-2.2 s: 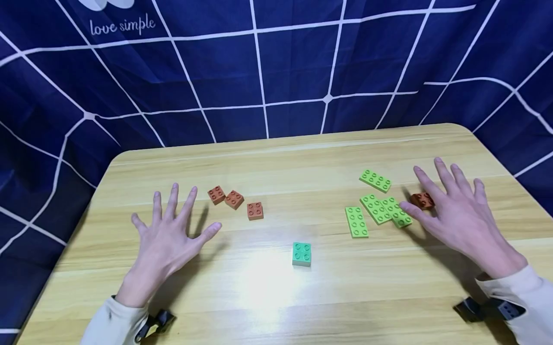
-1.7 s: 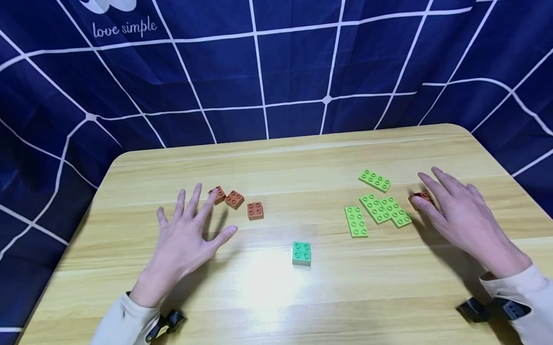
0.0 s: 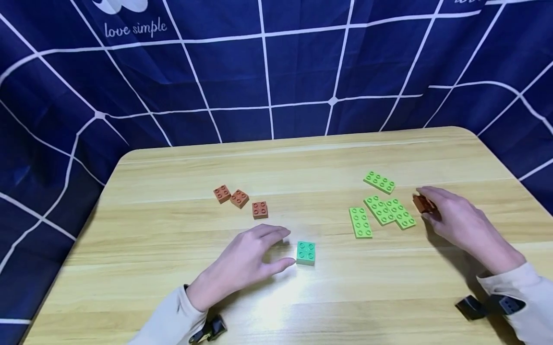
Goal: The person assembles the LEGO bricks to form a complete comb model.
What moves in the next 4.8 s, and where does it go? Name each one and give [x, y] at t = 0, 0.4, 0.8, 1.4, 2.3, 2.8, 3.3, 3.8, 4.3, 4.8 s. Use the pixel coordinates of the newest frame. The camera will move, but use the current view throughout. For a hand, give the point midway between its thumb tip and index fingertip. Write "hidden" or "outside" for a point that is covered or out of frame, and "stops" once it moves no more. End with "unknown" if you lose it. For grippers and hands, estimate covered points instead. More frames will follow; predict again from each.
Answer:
left hand: [300, 249] [302, 253] [303, 252] [299, 247] [300, 251] [307, 252] [312, 252] [312, 249] [311, 247] [317, 244]

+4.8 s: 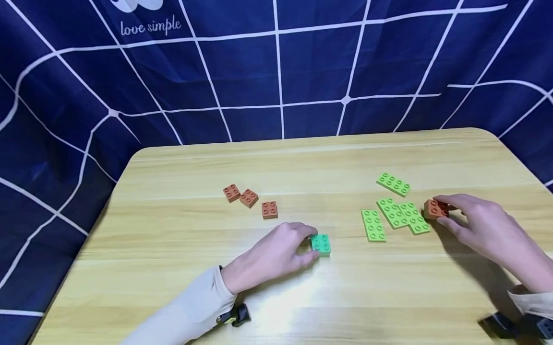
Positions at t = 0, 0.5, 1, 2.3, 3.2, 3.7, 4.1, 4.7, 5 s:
brown 2x2 brick: [435, 209] [425, 204] [409, 206] [373, 218] [350, 227] [339, 230] [332, 233] [326, 233] [323, 232]
right hand: [453, 211] [439, 205] [420, 206] [379, 218] [357, 227] [347, 232] [339, 236] [334, 237] [332, 236]

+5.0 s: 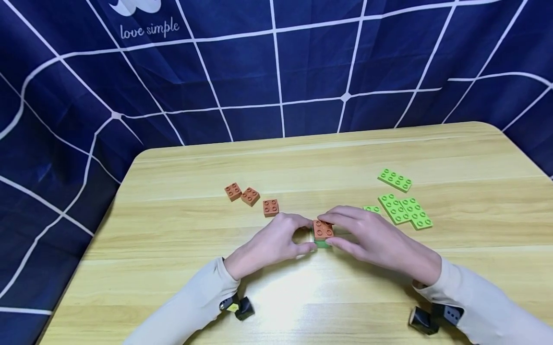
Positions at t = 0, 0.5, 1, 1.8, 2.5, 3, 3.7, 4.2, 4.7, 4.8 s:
right hand: [332, 234] [331, 234] [333, 231] [333, 232] [332, 231] [334, 229] [335, 230] [335, 229] [340, 228] [347, 223]

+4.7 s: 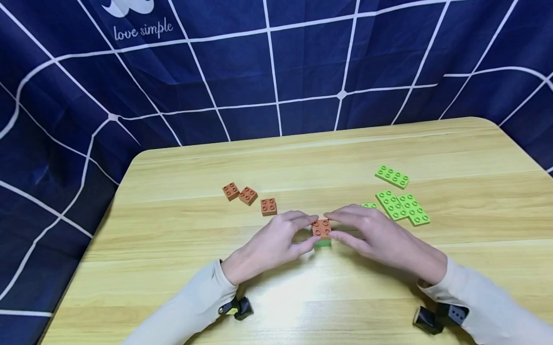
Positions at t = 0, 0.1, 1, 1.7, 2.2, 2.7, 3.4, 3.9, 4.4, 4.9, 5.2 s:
lime green 2x4 plate: [392, 177] [392, 177] [392, 177] [391, 176] [391, 177] [392, 177] [373, 185] [360, 194] [354, 198] [344, 209] [338, 218]
right hand: [337, 226] [344, 221] [405, 185] [409, 180] [410, 181] [412, 180] [394, 187] [382, 197] [377, 201] [367, 212] [358, 218]

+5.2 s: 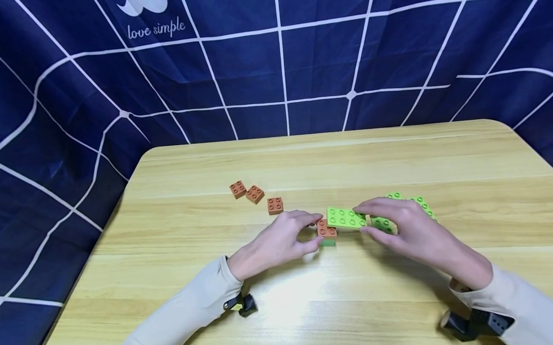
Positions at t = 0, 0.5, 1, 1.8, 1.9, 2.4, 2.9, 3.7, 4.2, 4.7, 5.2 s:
lime green 2x4 plate: [347, 218] [340, 225] [337, 225] stops
right hand: [367, 220] [359, 226] [354, 227] [337, 226] stops

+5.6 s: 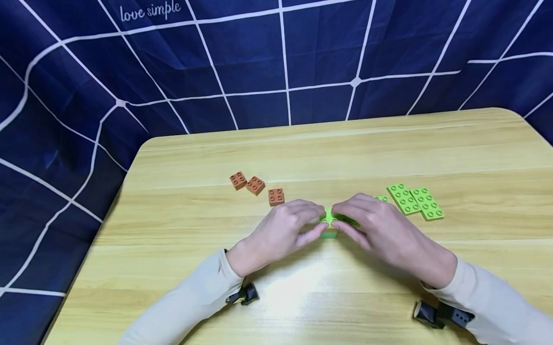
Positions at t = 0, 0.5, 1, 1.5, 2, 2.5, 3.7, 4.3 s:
left hand: [335, 222] [335, 221] [335, 221] [336, 222] [335, 223] [295, 201] [294, 197] [295, 201]

